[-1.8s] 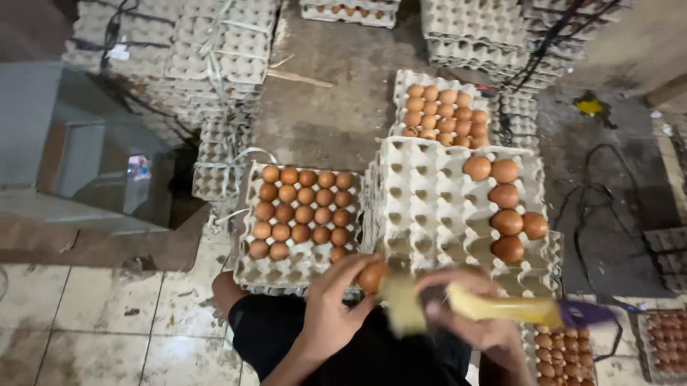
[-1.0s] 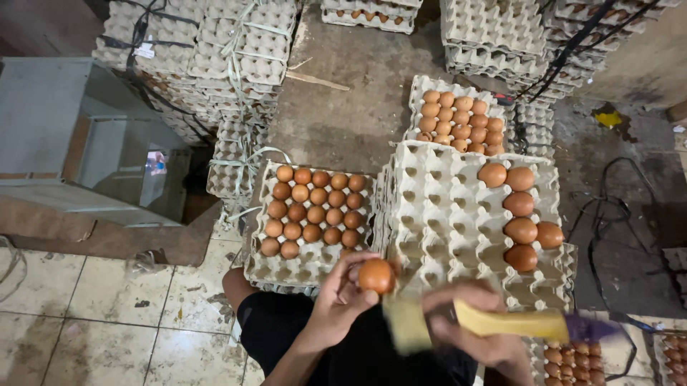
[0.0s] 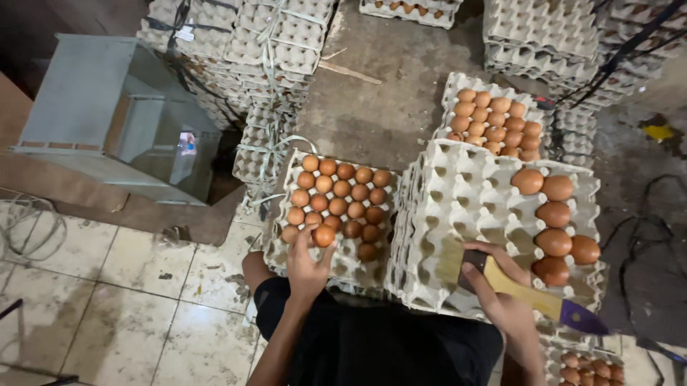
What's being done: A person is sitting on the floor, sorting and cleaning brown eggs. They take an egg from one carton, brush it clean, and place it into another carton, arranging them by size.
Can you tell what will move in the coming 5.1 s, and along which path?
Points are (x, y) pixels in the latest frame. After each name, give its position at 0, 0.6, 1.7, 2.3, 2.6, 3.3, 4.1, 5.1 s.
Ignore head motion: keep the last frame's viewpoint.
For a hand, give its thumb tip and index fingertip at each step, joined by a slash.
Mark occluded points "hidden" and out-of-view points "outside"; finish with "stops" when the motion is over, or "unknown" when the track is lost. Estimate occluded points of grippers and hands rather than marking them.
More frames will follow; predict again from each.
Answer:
paintbrush with yellow and purple handle: (515, 289) (513, 282) (599, 249) (483, 298) (515, 293) (500, 334) (519, 325) (511, 333)
brown egg: (584, 250) (584, 250) (586, 248) (446, 276) (393, 262) (399, 271) (401, 275) (399, 264)
left hand: (335, 249)/(318, 232) (337, 257)/(327, 240) (338, 252)/(327, 243) (459, 302)/(470, 260) (385, 256)/(411, 257) (393, 265)/(413, 271) (395, 270)/(413, 267) (394, 265)/(403, 254)
right hand: (470, 270)/(469, 254) (469, 265)/(467, 250) (581, 249)/(589, 263) (443, 291)/(447, 277) (528, 286)/(468, 237) (436, 320)/(430, 295) (454, 305)/(452, 278) (452, 308)/(441, 285)

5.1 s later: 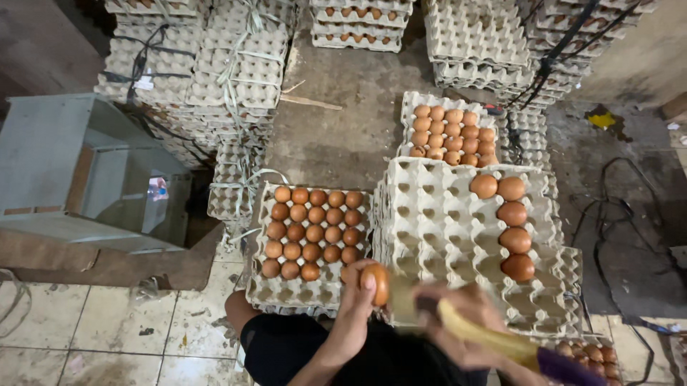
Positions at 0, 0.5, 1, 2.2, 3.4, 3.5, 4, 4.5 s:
paintbrush with yellow and purple handle: (483, 336) (470, 345) (490, 339) (481, 346) (488, 291) (494, 296) (533, 279) (545, 306)
brown egg: (376, 284) (376, 276) (383, 275) (374, 293) (329, 273) stops
left hand: (368, 286)/(378, 273) (372, 285)/(379, 264) (388, 296)/(367, 270) (387, 289)/(378, 273) (341, 283)/(328, 273) (341, 284)/(326, 274) (339, 284)/(325, 272) (343, 276)/(332, 258)
right hand: (427, 320)/(414, 300) (423, 351)/(405, 322) (421, 344)/(411, 319) (421, 351)/(407, 348) (446, 277)/(450, 253) (453, 276)/(450, 255) (522, 286)/(547, 276) (515, 298)/(541, 274)

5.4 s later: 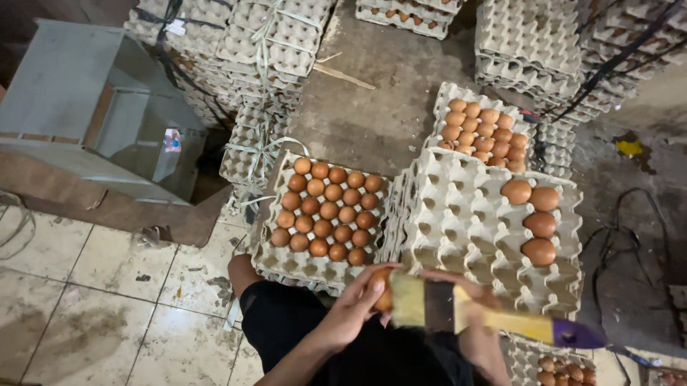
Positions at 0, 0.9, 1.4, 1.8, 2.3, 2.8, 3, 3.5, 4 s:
paintbrush with yellow and purple handle: (488, 316) (497, 330) (490, 344) (480, 369) (444, 377) (435, 378) (437, 372) (445, 358) (456, 366)
brown egg: (380, 289) (388, 294) (382, 302) (375, 304) (365, 303) (360, 311) (359, 316) (364, 313) (366, 319)
left hand: (382, 289)/(401, 274) (380, 290)/(399, 280) (371, 294)/(393, 285) (377, 309)/(392, 294) (351, 304)/(376, 292) (374, 339)/(359, 272) (376, 341)/(372, 300) (379, 341)/(372, 297) (375, 343)/(376, 302)
right hand: (479, 315)/(428, 284) (433, 316)/(429, 288) (425, 331)/(428, 301) (414, 355)/(409, 322) (392, 360)/(388, 331) (391, 360)/(383, 330) (397, 345)/(381, 322) (398, 334)/(389, 313) (403, 350)/(384, 329)

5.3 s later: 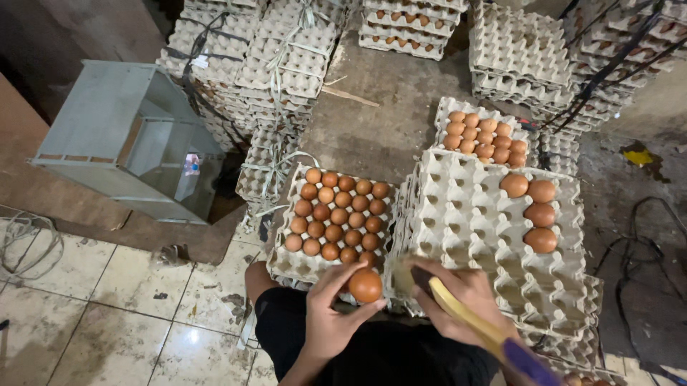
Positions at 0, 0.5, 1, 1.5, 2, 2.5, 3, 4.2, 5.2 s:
paintbrush with yellow and purple handle: (465, 314) (452, 316) (522, 327) (608, 283) (549, 248) (537, 261) (441, 313) (488, 324) (514, 303)
brown egg: (541, 240) (541, 240) (541, 240) (541, 240) (544, 237) (535, 238) (404, 271) (393, 286) (399, 276)
left hand: (386, 306)/(368, 270) (378, 295)/(375, 270) (367, 290)/(355, 282) (372, 292)/(359, 274) (374, 292)/(362, 280) (366, 277)/(351, 257) (411, 289)/(406, 257) (391, 276)/(403, 291) (412, 300)/(403, 274)
right hand: (423, 291)/(413, 266) (408, 285)/(404, 274) (483, 291)/(488, 270) (606, 259)/(646, 241) (528, 249)/(559, 249) (532, 252)/(549, 256) (404, 302)/(418, 266) (425, 326)/(418, 303) (458, 282)/(455, 257)

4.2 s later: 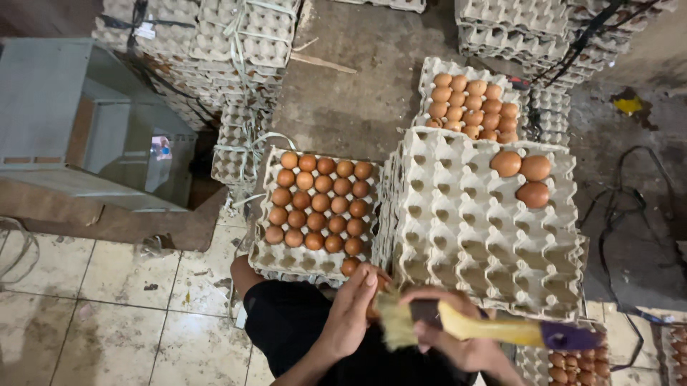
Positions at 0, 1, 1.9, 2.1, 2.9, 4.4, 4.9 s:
paintbrush with yellow and purple handle: (480, 328) (508, 307) (465, 327) (455, 316) (478, 332) (505, 274) (506, 276)
brown egg: (377, 295) (382, 282) (379, 270) (378, 275) (371, 288) (324, 256) (332, 264)
left hand: (375, 281)/(389, 294) (399, 304)/(388, 276) (397, 293)/(381, 257) (386, 291)/(385, 255) (391, 314)/(388, 275) (340, 266)/(321, 248) (339, 279)/(331, 261)
right hand: (413, 333)/(406, 307) (447, 285)/(443, 257) (409, 325)/(390, 304) (412, 285)/(405, 276) (428, 338)/(401, 323) (466, 249)/(473, 230) (464, 251)/(472, 230)

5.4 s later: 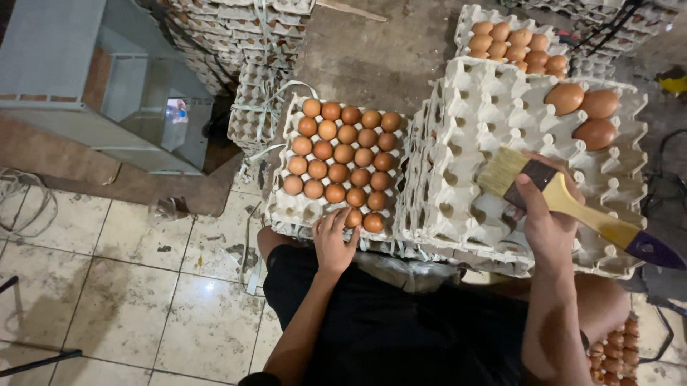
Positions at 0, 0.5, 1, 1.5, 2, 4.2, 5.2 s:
paintbrush with yellow and purple handle: (574, 209) (577, 209) (588, 211) (567, 225) (572, 224) (467, 214) (467, 198)
brown egg: (565, 99) (565, 99) (565, 99) (565, 99) (585, 84) (377, 213) (382, 210)
left hand: (360, 232)/(352, 213) (360, 232)/(352, 215) (364, 238)/(349, 216) (554, 109)/(561, 74) (585, 114)/(593, 80) (396, 228)/(377, 198) (400, 232)/(371, 194)
right hand: (524, 181)/(528, 166) (525, 181)/(528, 166) (542, 185)/(548, 167) (542, 188)/(545, 166) (543, 186)/(545, 165) (421, 219)/(405, 204) (426, 200)/(411, 183)

